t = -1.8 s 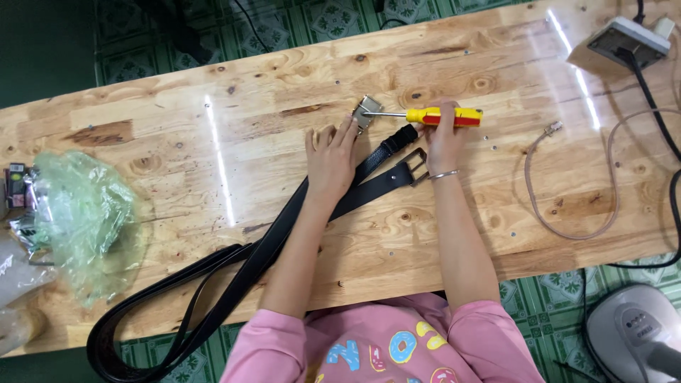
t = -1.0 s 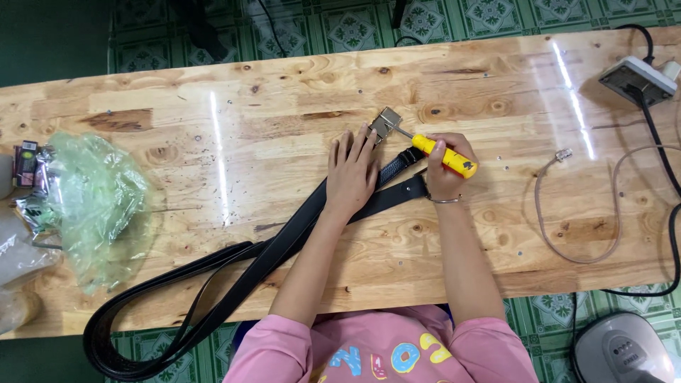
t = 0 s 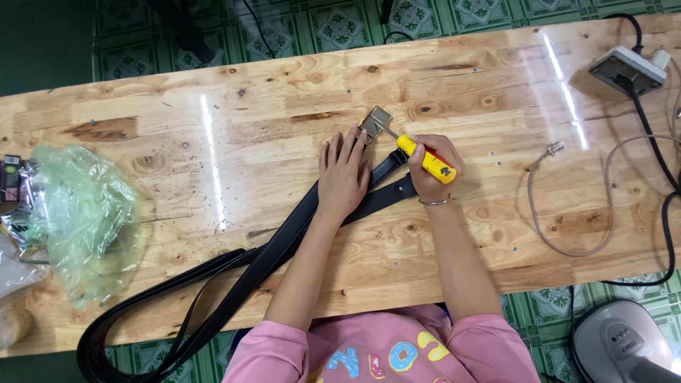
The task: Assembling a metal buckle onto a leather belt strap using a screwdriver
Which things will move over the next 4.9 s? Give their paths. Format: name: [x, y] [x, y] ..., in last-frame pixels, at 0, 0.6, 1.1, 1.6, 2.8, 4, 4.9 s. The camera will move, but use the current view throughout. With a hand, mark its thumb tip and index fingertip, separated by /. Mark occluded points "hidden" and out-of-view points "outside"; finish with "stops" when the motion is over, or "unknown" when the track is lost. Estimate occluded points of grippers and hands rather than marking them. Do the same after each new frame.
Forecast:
yellow and red screwdriver: [416, 152] [432, 140] [425, 143] [427, 137] [469, 105] [474, 126] [472, 129]
black belt with brass plate buckle: [283, 240] [283, 240] [283, 241] [284, 239] [295, 220] stops
black clamp buckle: [399, 156] [399, 156] [399, 156] [399, 156] [399, 156] [415, 142] [414, 145]
left hand: [367, 163]/[366, 133] [351, 151]/[348, 131] [352, 151]/[349, 135] [352, 151]/[350, 134] [326, 163]/[327, 149] [408, 161]/[409, 146] [409, 162]/[403, 144]
right hand: [419, 141]/[417, 145] [445, 129]/[437, 134] [439, 131]/[430, 137] [446, 122]/[435, 130] [484, 107]/[472, 104] [494, 103]/[493, 105] [492, 106]/[489, 113]

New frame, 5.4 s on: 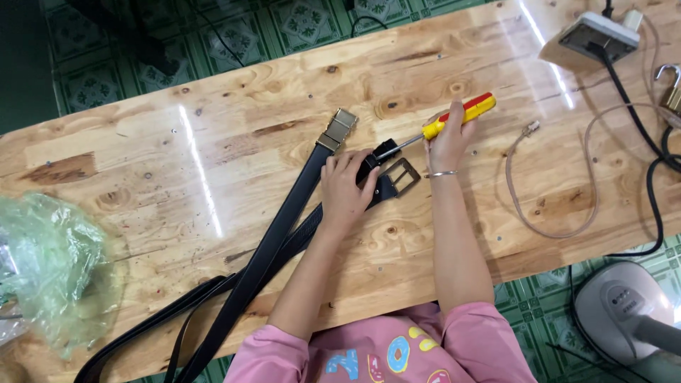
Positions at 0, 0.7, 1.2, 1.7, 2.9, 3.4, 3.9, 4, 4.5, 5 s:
yellow and red screwdriver: [441, 124] [442, 125] [438, 123] [440, 127] [440, 129] [427, 138] [409, 143] [410, 143] [434, 130] [439, 153]
left hand: [377, 166]/[370, 151] [379, 170]/[369, 154] [381, 172]/[368, 159] [382, 173]/[370, 162] [382, 172]/[373, 154] [381, 173]/[375, 169] [382, 174]/[372, 171] stops
right hand: [457, 98]/[455, 107] [455, 104]/[460, 108] [460, 97]/[447, 109] [460, 100]/[445, 114] [461, 97]/[444, 109] [430, 108]/[415, 122] [405, 114]/[400, 129] [407, 113]/[399, 127] [465, 103]/[434, 110] [432, 130]/[450, 137]

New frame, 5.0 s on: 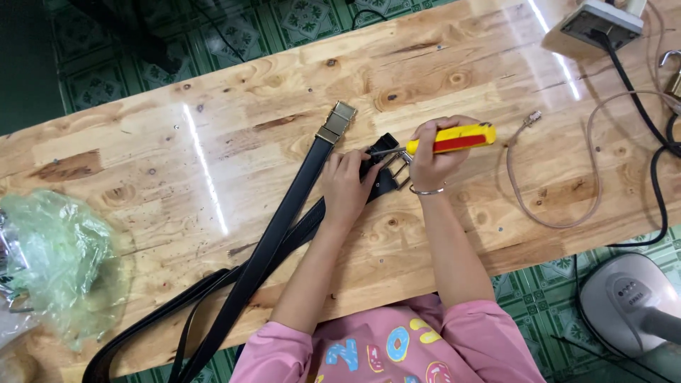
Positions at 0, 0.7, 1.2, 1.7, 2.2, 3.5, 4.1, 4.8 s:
yellow and red screwdriver: [436, 143] [416, 168] [423, 159] [415, 167] [415, 171] [433, 147] [433, 149] [430, 153]
left hand: [382, 163]/[366, 161] [381, 163]/[371, 156] [380, 166]/[366, 164] [379, 164]/[365, 154] [379, 160]/[365, 145] [383, 161]/[364, 167] [378, 166]/[359, 156] [380, 166]/[359, 153]
right hand: [429, 120]/[447, 126] [398, 145]/[411, 151] [411, 136]/[428, 138] [402, 145]/[413, 147] [395, 152]/[403, 153] [423, 125]/[440, 122] [426, 127]/[441, 125] [422, 130]/[438, 131]

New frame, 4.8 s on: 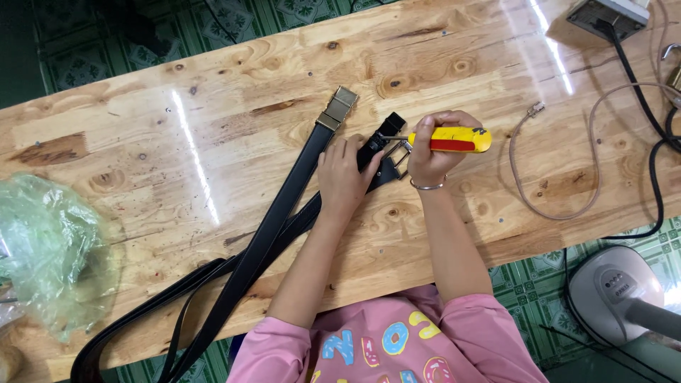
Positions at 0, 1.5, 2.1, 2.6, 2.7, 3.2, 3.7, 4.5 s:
yellow and red screwdriver: [437, 139] [490, 110] [426, 153] [419, 149] [417, 151] [402, 153] [407, 150] [410, 146]
black clamp buckle: [387, 129] [453, 91] stops
left hand: [383, 153]/[362, 139] [377, 154]/[372, 150] [379, 189]/[367, 167] [378, 189]/[367, 167] stops
right hand: [430, 116]/[447, 117] [504, 100]/[508, 95] [416, 147]/[421, 134] [405, 145]/[411, 134] [401, 143]/[409, 136] [390, 149]/[439, 136] [384, 135]/[442, 126] [439, 147]/[407, 125]

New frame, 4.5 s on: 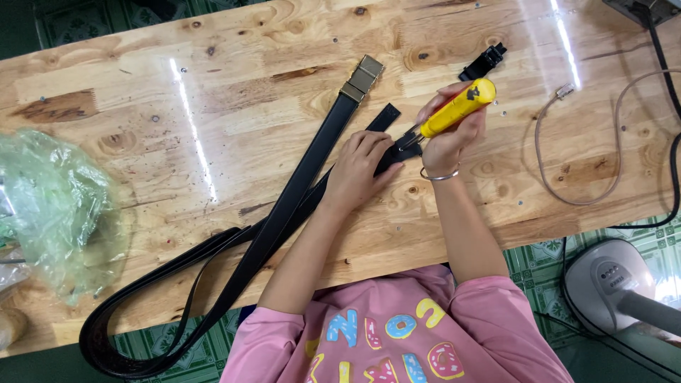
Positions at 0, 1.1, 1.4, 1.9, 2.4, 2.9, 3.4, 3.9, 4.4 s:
right hand: [480, 117]/[444, 94] [420, 111]/[466, 101] [432, 109]/[461, 92] [431, 112]/[486, 91] [407, 113]/[464, 97] [424, 114]/[471, 97] [416, 114]/[470, 101] [411, 115]/[461, 110] [406, 114]/[452, 104]

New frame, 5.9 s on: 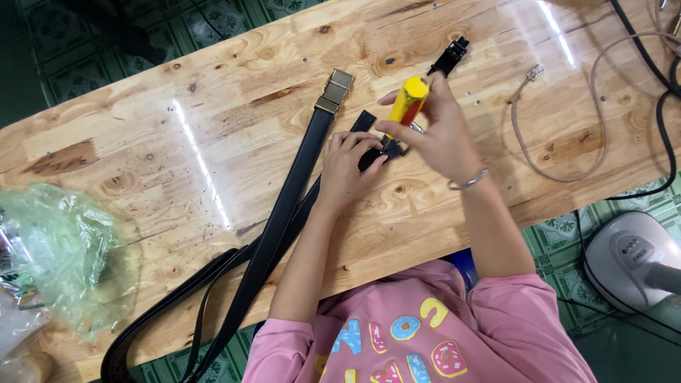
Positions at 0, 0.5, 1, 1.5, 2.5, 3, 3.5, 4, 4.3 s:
yellow and red screwdriver: [404, 110] [409, 120] [401, 120] [403, 135] [419, 132] [397, 128] [406, 107] [404, 122] [401, 126]
right hand: [378, 122]/[393, 103] [386, 139]/[401, 81] [395, 131]/[397, 88] [380, 138]/[400, 114] [382, 117]/[408, 117] [363, 134]/[399, 123] [392, 126]/[399, 101] [380, 143]/[392, 123] [377, 144]/[387, 132]

